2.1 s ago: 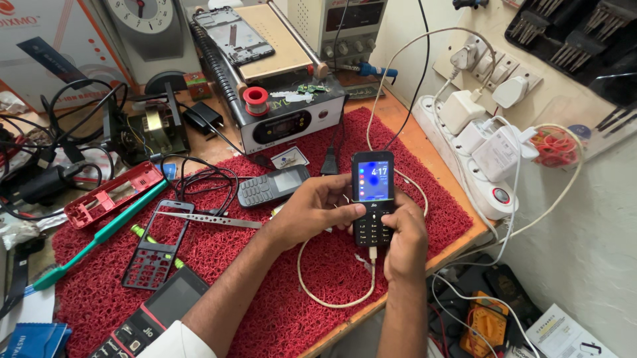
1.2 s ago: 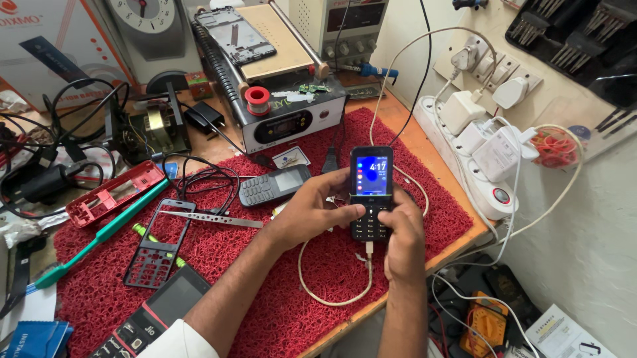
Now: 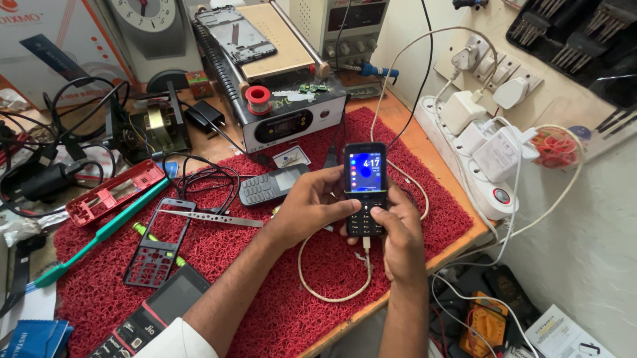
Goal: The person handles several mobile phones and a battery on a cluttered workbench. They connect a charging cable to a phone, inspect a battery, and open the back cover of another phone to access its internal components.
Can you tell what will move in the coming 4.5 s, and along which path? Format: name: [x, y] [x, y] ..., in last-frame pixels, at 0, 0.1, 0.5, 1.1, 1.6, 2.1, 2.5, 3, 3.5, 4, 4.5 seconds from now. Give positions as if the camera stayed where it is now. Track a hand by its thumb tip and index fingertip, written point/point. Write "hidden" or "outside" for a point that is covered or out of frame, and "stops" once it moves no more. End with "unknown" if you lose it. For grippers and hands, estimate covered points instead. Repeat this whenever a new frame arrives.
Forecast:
black keypad phone: [365, 191] [365, 191] [342, 159] [322, 151] [321, 164] [313, 160] [315, 162] [320, 168] [321, 168] [320, 166] [304, 152]
white charging cable: [338, 300] [338, 300] [329, 275] [329, 270] [330, 275] [327, 276] [327, 276] [328, 275] [328, 275] [327, 276] [308, 270]
left hand: [357, 205]/[364, 180] [357, 204]/[364, 179] [337, 175]/[341, 148] [324, 163]/[317, 132] [338, 181]/[323, 137] [333, 178]/[317, 137] [322, 179]/[318, 135] [318, 180]/[325, 141] [319, 180]/[326, 145] [317, 178]/[322, 140] [308, 167]/[305, 133]
right hand: [375, 208]/[366, 172] [375, 208]/[365, 172] [349, 208]/[352, 182] [338, 201]/[347, 198] [345, 208]/[345, 181] [349, 213]/[344, 203] [347, 214]/[343, 205] [347, 215]/[344, 208] [348, 216]/[345, 209] [348, 215]/[343, 209] [326, 211]/[327, 203]

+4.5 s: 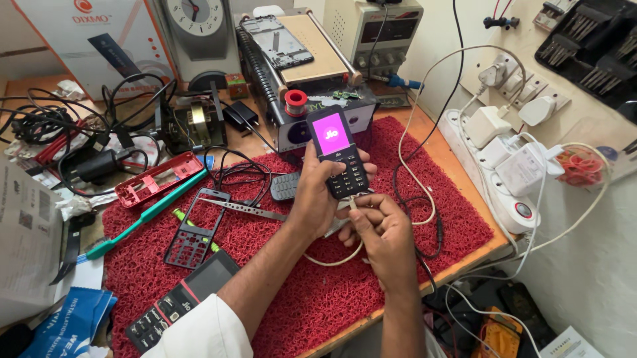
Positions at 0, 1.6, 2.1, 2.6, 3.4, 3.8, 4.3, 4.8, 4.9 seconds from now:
black keypad phone: [337, 153] [380, 184] [509, 234] outside [440, 174] [439, 185] stops
white charging cable: [333, 264] [362, 242] hidden hidden [454, 259] [448, 259] stops
flat silver battery: [336, 224] hidden hidden hidden hidden [344, 223] [351, 224] stops
left hand: [340, 168]/[339, 136] [368, 179]/[366, 161] [365, 222]/[363, 213] [375, 225]/[379, 214] [358, 202]/[373, 198] [354, 184]/[360, 166] [359, 208]/[369, 202] [354, 194]/[359, 172] [354, 198]/[354, 174]
right hand: [353, 210]/[354, 203] [380, 199]/[378, 182] unknown

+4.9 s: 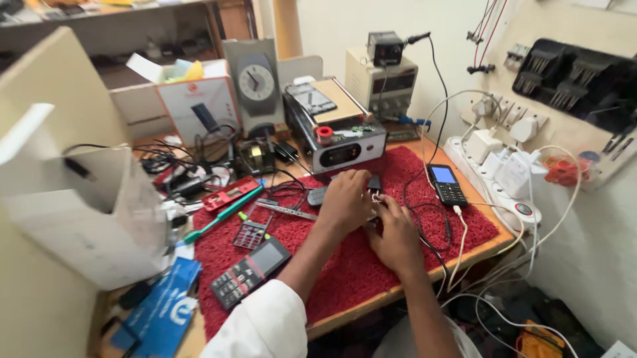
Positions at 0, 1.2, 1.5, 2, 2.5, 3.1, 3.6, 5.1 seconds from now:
black Jio phone with red trim: [250, 271] [250, 271] [250, 271] [250, 271] [252, 269] [318, 239] [322, 241] [339, 251]
flat silver battery: [371, 213] [361, 251] stops
left hand: [369, 195]/[368, 175] [307, 254]/[296, 245] [306, 252]/[294, 242] [286, 261]/[268, 242] [282, 264]/[268, 236] [318, 244]/[278, 210] [311, 240]/[316, 222] [323, 253]/[322, 225]
right hand: [367, 227]/[374, 200] outside outside/[249, 345] [305, 314]/[298, 295] [385, 252]/[381, 248] [328, 274]/[325, 229] [322, 273]/[326, 229] [351, 267]/[333, 243]

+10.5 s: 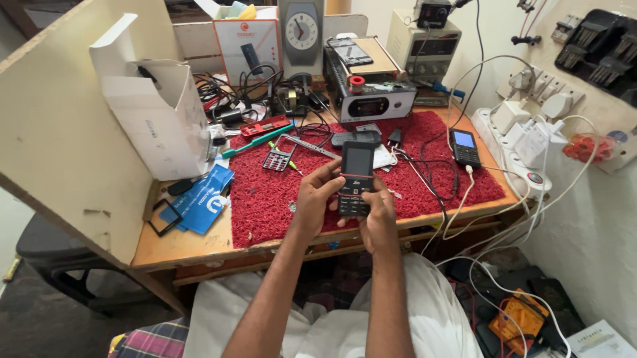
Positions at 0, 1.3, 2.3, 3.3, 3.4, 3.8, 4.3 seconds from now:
black Jio phone with red trim: [355, 179] [347, 186] [330, 173] [301, 182] [305, 182] stops
left hand: [341, 180]/[346, 159] [331, 193]/[324, 168] [314, 168]/[305, 150] [276, 169]/[303, 150] [279, 168]/[308, 150] [283, 168]/[314, 155] [283, 168]/[314, 155]
right hand: [365, 193]/[354, 174] [360, 192]/[346, 176] [343, 185]/[338, 163] [318, 193]/[325, 180] [345, 175]/[331, 184] [359, 169]/[336, 188] [354, 166]/[336, 193]

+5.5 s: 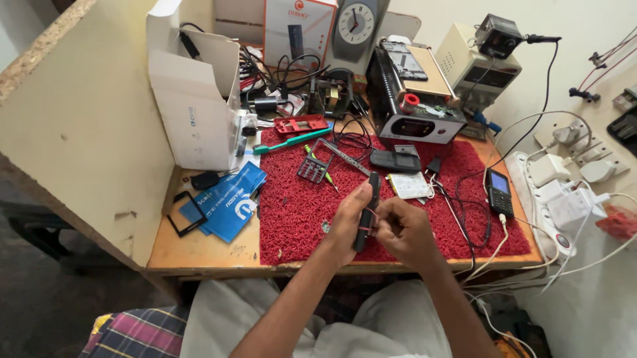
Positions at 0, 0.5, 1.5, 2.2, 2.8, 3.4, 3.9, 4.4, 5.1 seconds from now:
black Jio phone with red trim: [366, 212] [399, 210] [396, 213] [356, 212] [359, 215] [362, 216] [361, 216] [348, 207] [351, 214]
red rubber band: [371, 212] [399, 219] [422, 187] [397, 190] hidden hidden hidden hidden hidden
red rubber band: [364, 230] hidden hidden [359, 226] [358, 232] [366, 236] [365, 237] [421, 248] [380, 209]
left hand: [365, 185]/[381, 181] [412, 236]/[400, 178] [398, 236]/[397, 193] [339, 180]/[375, 183] [349, 181]/[383, 190] [351, 179]/[370, 175] [347, 183]/[365, 179] [329, 174]/[351, 171] [366, 201]/[359, 172]
right hand: [382, 222]/[380, 217] [433, 225]/[431, 194] [466, 163]/[475, 155] [393, 188]/[394, 180] [372, 241]/[370, 232] [353, 258]/[374, 239] [353, 256]/[374, 260] [423, 253]/[420, 261] [387, 208]/[380, 211]

